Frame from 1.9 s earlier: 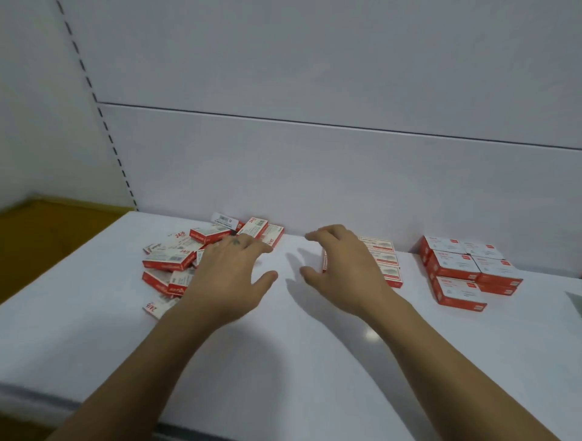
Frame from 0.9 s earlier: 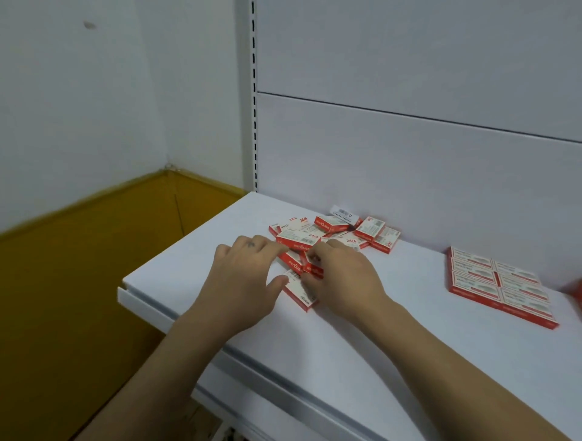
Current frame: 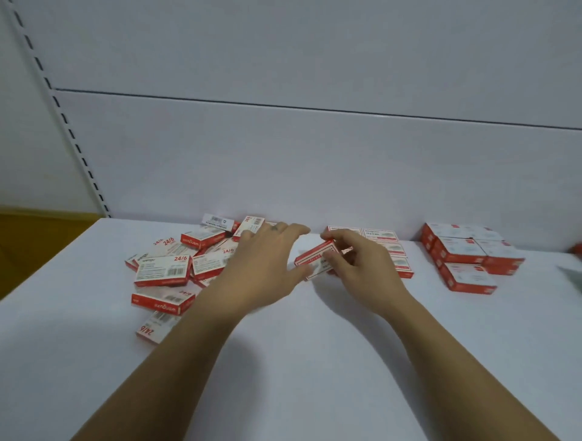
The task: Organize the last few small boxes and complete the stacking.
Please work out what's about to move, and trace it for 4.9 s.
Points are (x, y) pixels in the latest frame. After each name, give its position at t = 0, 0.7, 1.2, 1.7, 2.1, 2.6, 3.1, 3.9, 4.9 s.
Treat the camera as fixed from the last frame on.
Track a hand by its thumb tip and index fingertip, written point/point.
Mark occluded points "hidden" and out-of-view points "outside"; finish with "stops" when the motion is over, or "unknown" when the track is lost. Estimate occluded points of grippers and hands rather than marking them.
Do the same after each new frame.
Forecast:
small red and white staple box: (317, 259) (302, 255) (302, 268) (311, 241) (309, 242) (326, 258) (358, 251) (352, 280) (349, 277)
left hand: (316, 258)/(311, 223) (288, 240)/(284, 236) (300, 238)/(299, 228) (302, 254)/(296, 221) (298, 253)/(297, 216) (318, 271)/(313, 237) (328, 286)/(324, 248) (325, 286)/(324, 256) (323, 286)/(323, 256)
right hand: (329, 252)/(320, 237) (314, 263)/(317, 249) (310, 253)/(307, 231) (323, 247)/(321, 228) (317, 251)/(319, 234) (326, 272)/(323, 237) (359, 264)/(355, 236) (335, 276)/(365, 252) (329, 278)/(356, 260)

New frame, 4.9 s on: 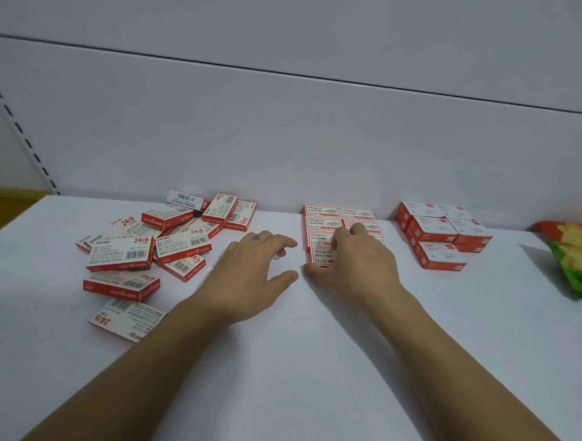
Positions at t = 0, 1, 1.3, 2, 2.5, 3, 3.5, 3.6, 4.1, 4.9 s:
small red and white staple box: (121, 253) (121, 253) (121, 253) (128, 247) (302, 212) (294, 232) (292, 237) (295, 239) (297, 241) (314, 231)
left hand: (298, 267)/(299, 236) (232, 261)/(227, 218) (137, 281)/(114, 221) (87, 294)/(66, 237) (278, 233)/(269, 178) (287, 246)/(287, 207) (296, 260)/(294, 223) (299, 263)/(299, 228) (304, 259)/(295, 224) (317, 267)/(299, 209)
right hand: (304, 258)/(333, 240) (250, 250)/(269, 208) (154, 270)/(166, 231) (139, 258)/(130, 221) (313, 227)/(308, 197) (304, 248)/(302, 219) (279, 247)/(299, 210) (277, 248)/(302, 210) (320, 244)/(296, 219) (310, 234)/(316, 218)

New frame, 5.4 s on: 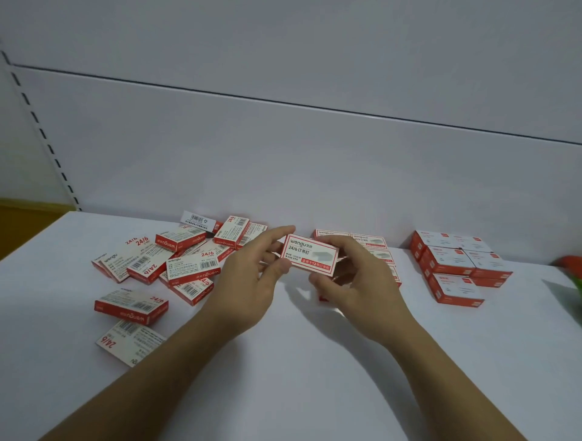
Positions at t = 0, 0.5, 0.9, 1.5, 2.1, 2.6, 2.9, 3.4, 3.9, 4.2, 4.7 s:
small red and white staple box: (310, 255) (371, 251) (399, 288) (395, 290) (394, 292) (400, 296) stops
small red and white staple box: (193, 267) (193, 267) (193, 267) (193, 267) (193, 267) (193, 267) (193, 267) (193, 266) (201, 263) (264, 240) (379, 242)
left hand: (289, 258)/(297, 224) (344, 258)/(341, 227) (346, 279)/(335, 263) (344, 292)/(333, 275) (339, 291)/(327, 273) (345, 288)/(333, 265) (303, 275)/(288, 243) (179, 296)/(149, 264) (194, 285)/(168, 250) (264, 261)/(244, 209) (389, 258)/(383, 227)
right hand: (310, 277)/(314, 239) (361, 264)/(358, 231) (388, 296)/(387, 265) (382, 299)/(379, 269) (381, 295)/(369, 271) (370, 290)/(367, 254) (321, 270)/(317, 231) (198, 281)/(190, 247) (215, 268)/(194, 243) (282, 248)/(263, 208) (396, 254)/(397, 208)

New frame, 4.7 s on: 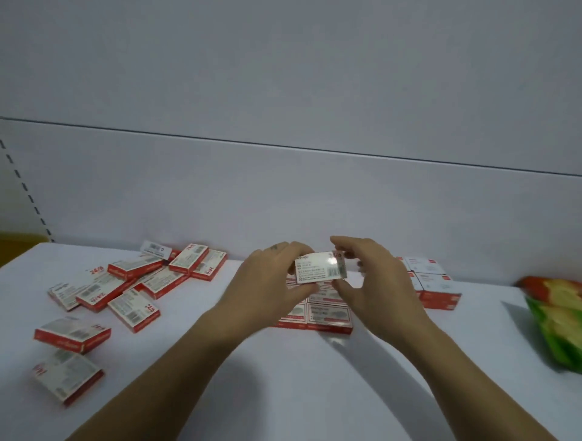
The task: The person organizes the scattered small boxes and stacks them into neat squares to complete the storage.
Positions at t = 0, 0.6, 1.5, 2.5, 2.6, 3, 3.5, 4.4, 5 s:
small red and white staple box: (320, 267) (314, 293) (326, 296) (327, 297) (326, 293) (322, 292) (303, 249) (290, 258) hidden
left hand: (322, 283)/(317, 253) (315, 313)/(307, 274) (332, 315)/(323, 279) (331, 315)/(323, 274) (321, 309)/(312, 274) (315, 303)/(308, 269) (272, 276)/(265, 242) (256, 276)/(248, 254) (188, 261)/(173, 228)
right hand: (331, 279)/(329, 235) (329, 311)/(336, 273) (343, 292)/(320, 295) (345, 299)/(328, 282) (345, 298)/(336, 280) (325, 310)/(332, 272) (305, 256)/(307, 237) (296, 256)/(296, 254) (246, 257)/(249, 232)

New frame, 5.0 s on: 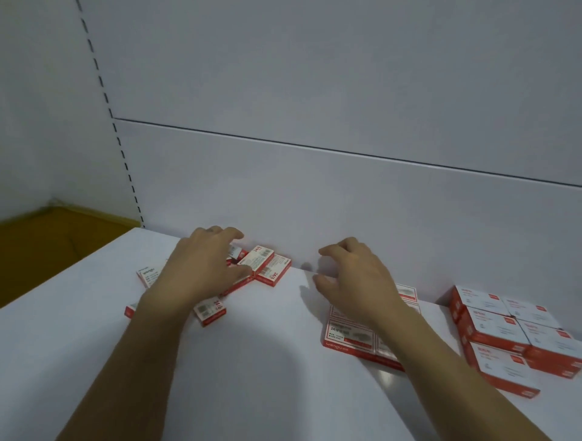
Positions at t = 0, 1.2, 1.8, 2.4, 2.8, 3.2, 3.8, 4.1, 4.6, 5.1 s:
small red and white staple box: (256, 260) (339, 282) (379, 316) (391, 305) (380, 313) (374, 333) (384, 315) (397, 299) (402, 285) (396, 284)
left hand: (256, 264)/(245, 229) (334, 302)/(338, 238) (363, 319)/(365, 294) (366, 305)/(366, 282) (361, 292)/(371, 284) (373, 315)/(401, 283) (369, 325)/(374, 284) (373, 321)/(368, 273) (366, 301)/(359, 273) (362, 304)/(354, 267)
right hand: (313, 268)/(317, 242) (332, 309)/(353, 251) (380, 340)/(388, 309) (419, 307)/(397, 304) (398, 328)/(381, 310) (390, 320)/(383, 313) (388, 336)/(396, 298) (400, 312)/(406, 283) (406, 289)/(408, 279) (391, 288)/(396, 271)

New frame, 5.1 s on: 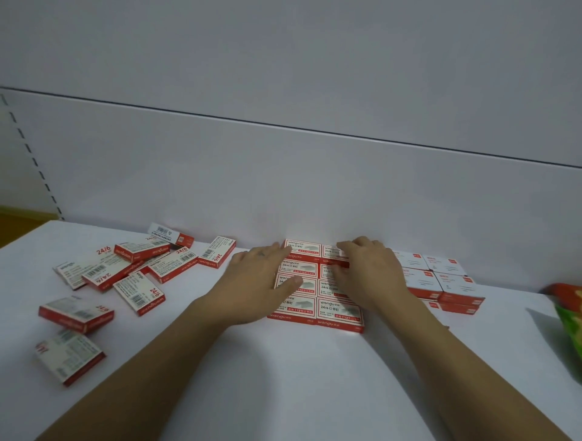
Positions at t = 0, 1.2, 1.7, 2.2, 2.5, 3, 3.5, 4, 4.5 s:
small red and white staple box: (217, 251) (227, 267) (313, 280) (319, 284) (328, 277) (332, 284) (336, 299) (337, 290) (325, 285)
left hand: (303, 274)/(296, 240) (217, 275)/(212, 217) (308, 277)/(305, 248) (315, 283)/(306, 263) (329, 290)/(318, 268) (323, 297)/(331, 275) (320, 294)/(322, 269) (327, 317)/(333, 261) (315, 302)/(322, 267)
right hand: (331, 257)/(336, 242) (222, 294)/(227, 246) (308, 314)/(307, 236) (322, 303)/(326, 274) (330, 284)/(321, 273) (349, 274)/(330, 265) (337, 311)/(338, 255) (354, 280)/(352, 278) (338, 295)/(340, 265)

